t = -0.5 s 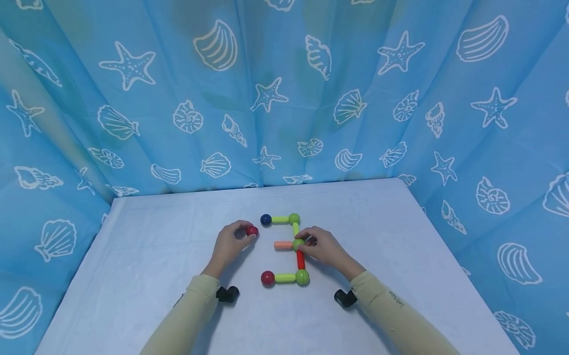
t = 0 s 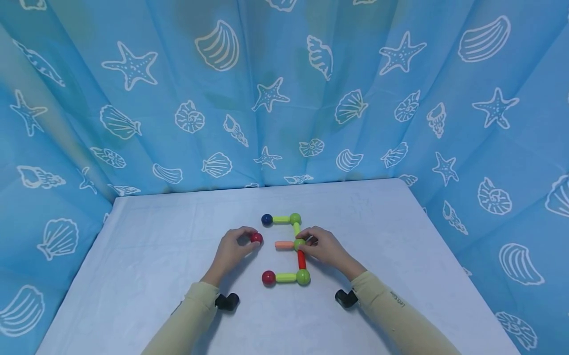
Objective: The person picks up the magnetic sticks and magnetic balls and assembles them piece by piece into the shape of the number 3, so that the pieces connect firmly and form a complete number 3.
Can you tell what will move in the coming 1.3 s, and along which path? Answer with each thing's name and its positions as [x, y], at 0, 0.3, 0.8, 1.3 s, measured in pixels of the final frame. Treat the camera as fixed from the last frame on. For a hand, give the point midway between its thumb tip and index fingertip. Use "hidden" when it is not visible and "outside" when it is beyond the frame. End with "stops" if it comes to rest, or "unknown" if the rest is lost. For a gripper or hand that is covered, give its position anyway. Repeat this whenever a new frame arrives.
red magnetic ball: [257, 239] [260, 243] [267, 246] [269, 246]
left hand: [263, 236] [267, 240] [273, 241] [274, 242]

